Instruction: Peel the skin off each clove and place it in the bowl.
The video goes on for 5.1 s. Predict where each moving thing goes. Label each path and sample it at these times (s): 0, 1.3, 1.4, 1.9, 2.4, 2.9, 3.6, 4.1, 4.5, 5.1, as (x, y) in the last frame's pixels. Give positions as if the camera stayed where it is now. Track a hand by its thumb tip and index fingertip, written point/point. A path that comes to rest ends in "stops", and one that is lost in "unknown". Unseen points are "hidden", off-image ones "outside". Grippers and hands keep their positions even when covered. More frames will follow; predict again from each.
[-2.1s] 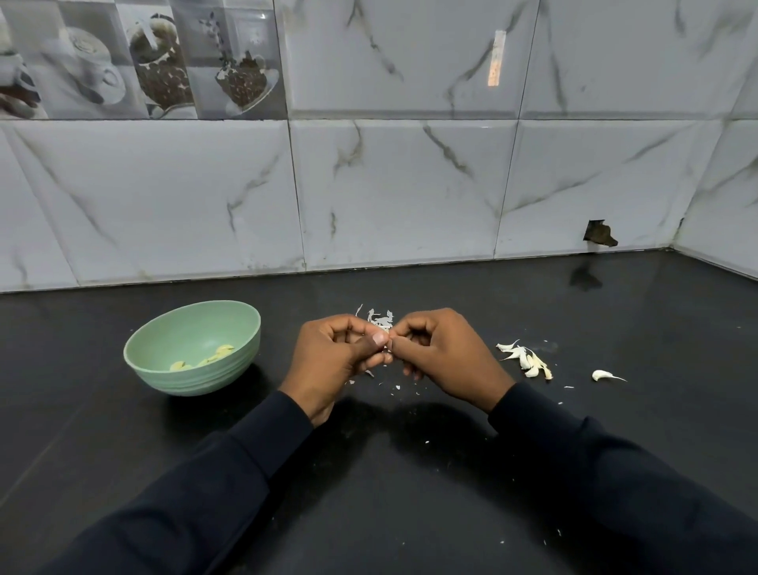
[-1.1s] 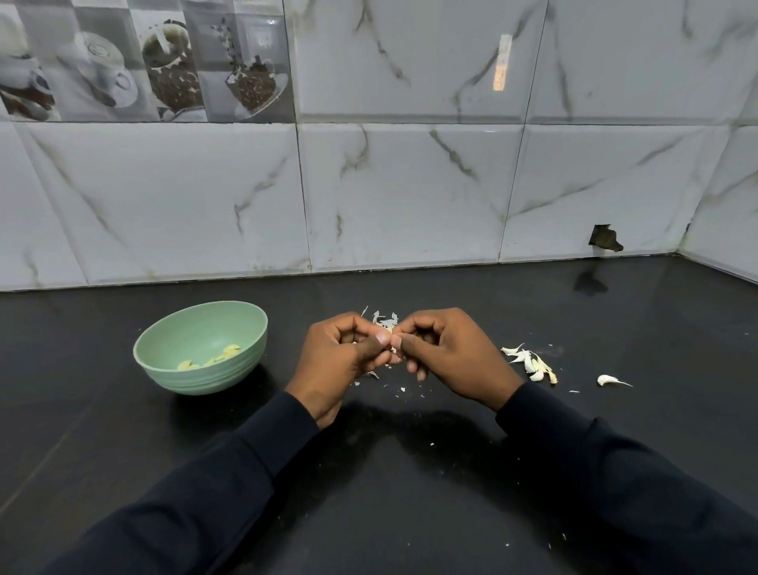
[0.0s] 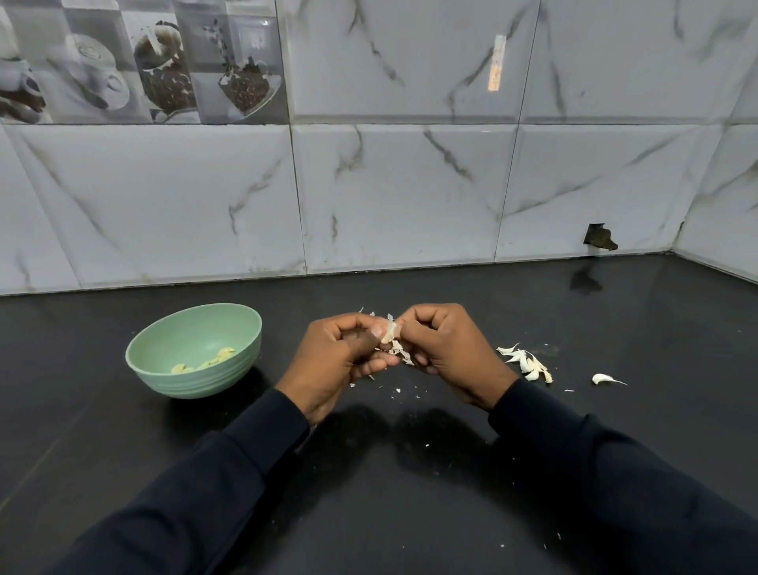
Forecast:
small garlic clove: (388, 333) (387, 338) (386, 336) (385, 333) (386, 331) (372, 325) (383, 336) (296, 289) (197, 322) hidden
left hand: (384, 329)/(391, 330) (381, 334)/(381, 334) (379, 336)/(380, 332) (376, 334)/(378, 322) (380, 335)/(383, 324) (366, 329)/(368, 317) (377, 338)/(370, 329) (369, 340)/(362, 358) (347, 354)/(337, 356) (368, 346)/(361, 361)
right hand: (396, 325)/(404, 343) (385, 346)/(388, 341) (389, 339)/(389, 337) (394, 336)/(387, 341) (387, 337)/(389, 341) (410, 329)/(419, 352) (393, 336)/(387, 320) (305, 295)/(300, 284) (209, 320)/(198, 323) (506, 336)/(505, 341)

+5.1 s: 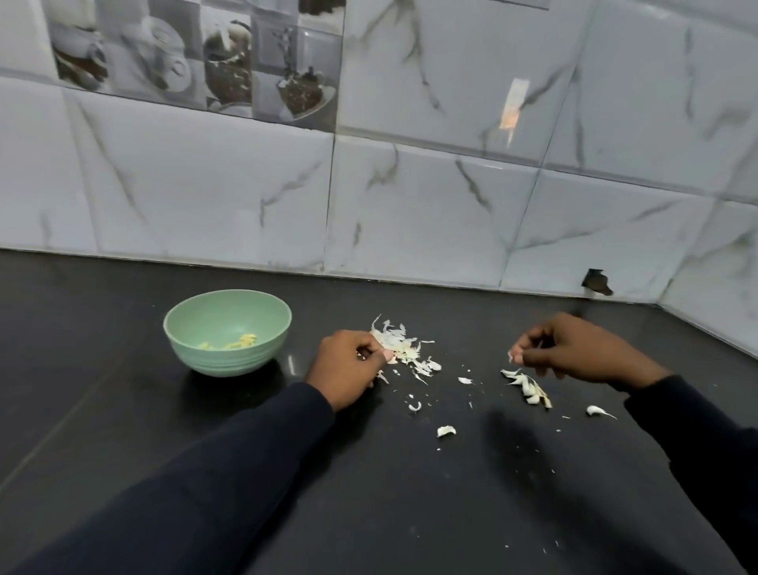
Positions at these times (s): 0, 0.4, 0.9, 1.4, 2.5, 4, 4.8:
garlic clove: hidden (515, 380) (511, 362) (425, 360) (423, 358) stops
left hand: (388, 351)/(379, 364) (388, 352)/(378, 367) (390, 351)/(385, 355) (421, 366)/(423, 362) (418, 364)/(414, 362) (413, 347)/(419, 340) (421, 357)/(420, 350)
right hand: (517, 359)/(516, 364) (520, 385)/(515, 386) (518, 363)/(513, 353) (428, 357)/(432, 342) (430, 356)/(425, 366) (440, 351)/(440, 369) (425, 359)/(442, 330)

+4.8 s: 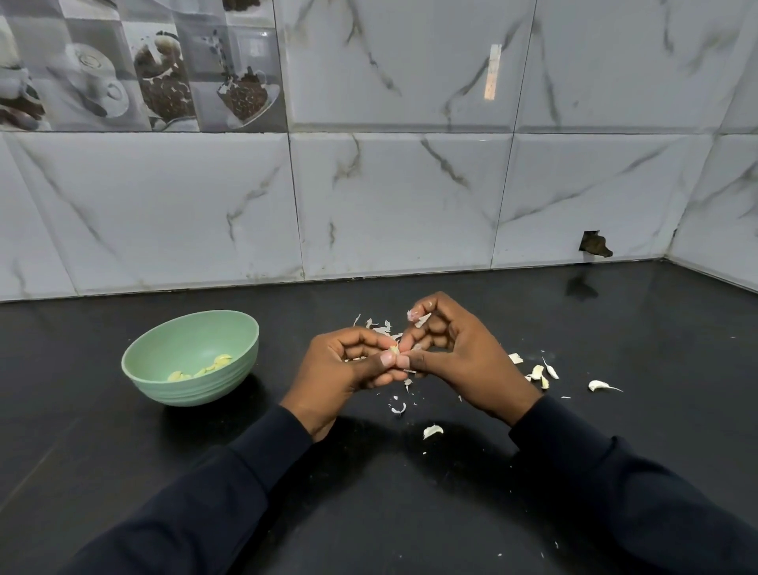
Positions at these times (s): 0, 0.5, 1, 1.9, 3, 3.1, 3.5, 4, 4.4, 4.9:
garlic clove: (396, 352) (398, 349) (400, 347) (379, 343) (398, 357) (398, 352) (399, 353) (401, 346) stops
left hand: (394, 357)/(394, 349) (398, 354)/(398, 348) (398, 353)/(398, 346) (376, 345)/(384, 335) (399, 365)/(396, 356) (398, 361)/(395, 351) (397, 359)/(395, 348) (400, 353)/(399, 342) (409, 346)/(406, 344) (398, 344)/(402, 335)
right hand: (398, 359)/(414, 325) (402, 356)/(428, 322) (404, 355)/(422, 329) (409, 370)/(418, 372) (400, 363)/(411, 328) (399, 357)/(413, 326) (400, 353)/(416, 322) (407, 344)/(427, 321) (404, 344)/(425, 322) (400, 345)/(410, 334)

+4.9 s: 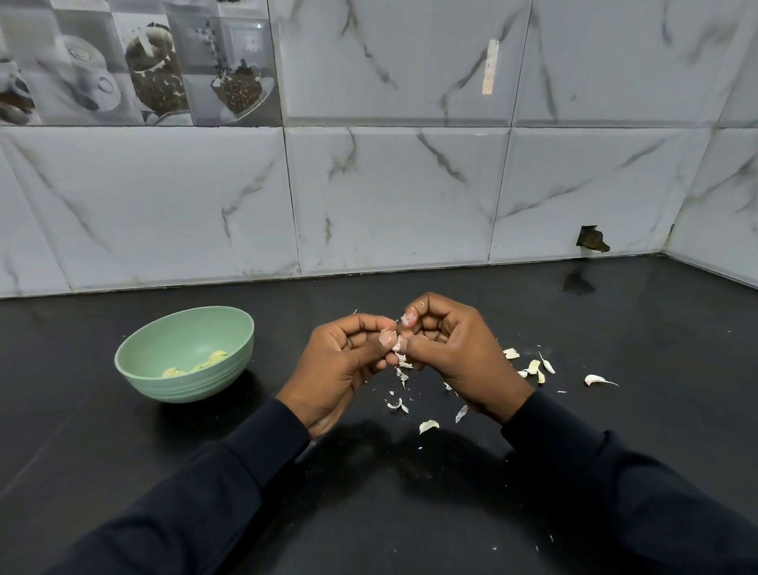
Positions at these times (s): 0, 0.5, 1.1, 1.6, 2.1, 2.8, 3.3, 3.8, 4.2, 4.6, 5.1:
left hand: (393, 339)/(398, 329) (380, 333)/(380, 316) (385, 342)/(379, 334) (394, 346)/(384, 331) (395, 341)/(382, 331) (400, 342)/(394, 335) (392, 350)/(386, 328) (390, 357)/(393, 340) (394, 357)/(397, 343) (399, 359)/(398, 342) (395, 352)/(393, 337)
right hand: (395, 340)/(405, 328) (400, 347)/(403, 354) (392, 346)/(392, 344) (396, 341)/(393, 346) (405, 336)/(406, 346) (393, 337)/(402, 345) (401, 347)/(414, 360) (398, 350)/(395, 361) (406, 352)/(405, 366) (408, 348)/(405, 363) (406, 345)/(405, 357)

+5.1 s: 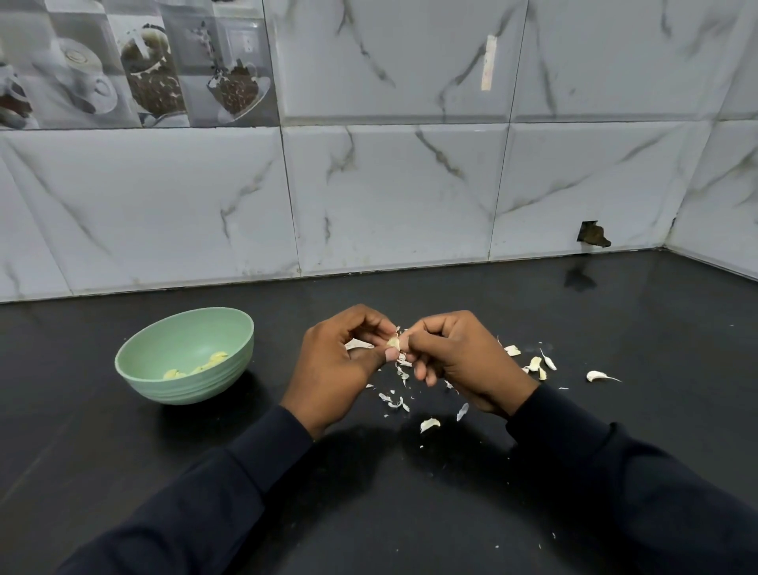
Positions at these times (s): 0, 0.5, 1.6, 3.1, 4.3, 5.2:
garlic clove: (394, 343) (391, 340) (392, 344) (395, 346) (391, 339) (376, 348)
left hand: (395, 351)/(392, 335) (393, 352)/(383, 332) (390, 348)/(392, 347) (389, 346)/(393, 349) (384, 345)/(385, 337) (372, 346)/(376, 352)
right hand: (406, 343)/(405, 355) (398, 342)/(396, 352) (397, 351)/(401, 359) (400, 348)/(406, 349) (398, 336)/(398, 346) (402, 366)/(415, 358)

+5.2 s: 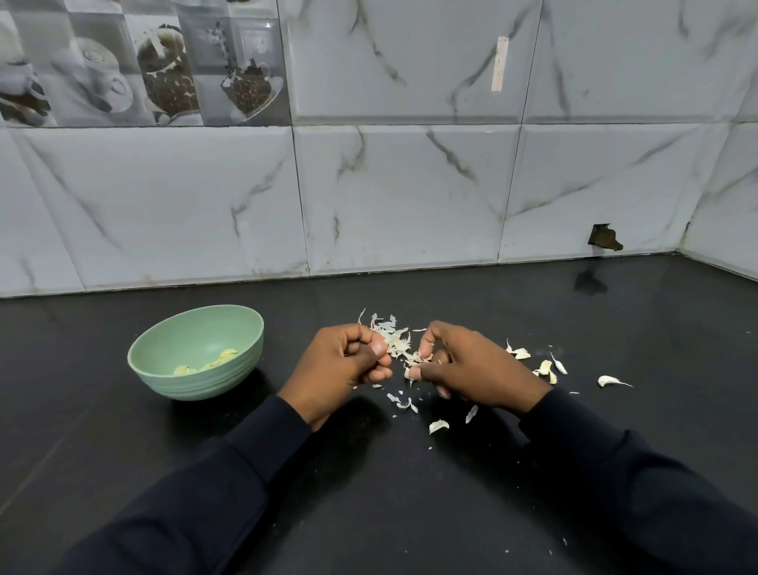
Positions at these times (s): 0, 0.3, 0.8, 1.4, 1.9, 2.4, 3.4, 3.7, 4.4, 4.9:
garlic clove: (385, 349) (393, 350) (402, 334) (179, 319) hidden hidden hidden hidden hidden hidden
left hand: (381, 346)/(385, 352) (387, 347)/(391, 360) (380, 349)/(383, 362) (346, 354)/(350, 366) (355, 349)/(357, 360) (380, 357)/(377, 350) (378, 348)/(382, 351) (379, 350)/(386, 352) (391, 348)/(391, 347) (380, 338)/(387, 341)
right hand: (411, 367)/(424, 359) (399, 350)/(397, 341) (407, 333)/(409, 343) (186, 309)/(200, 313) (313, 266)/(313, 297) (413, 353)/(405, 347) (418, 355)/(410, 349) (398, 350)/(402, 364) (408, 340)/(399, 346) (400, 343)/(407, 358)

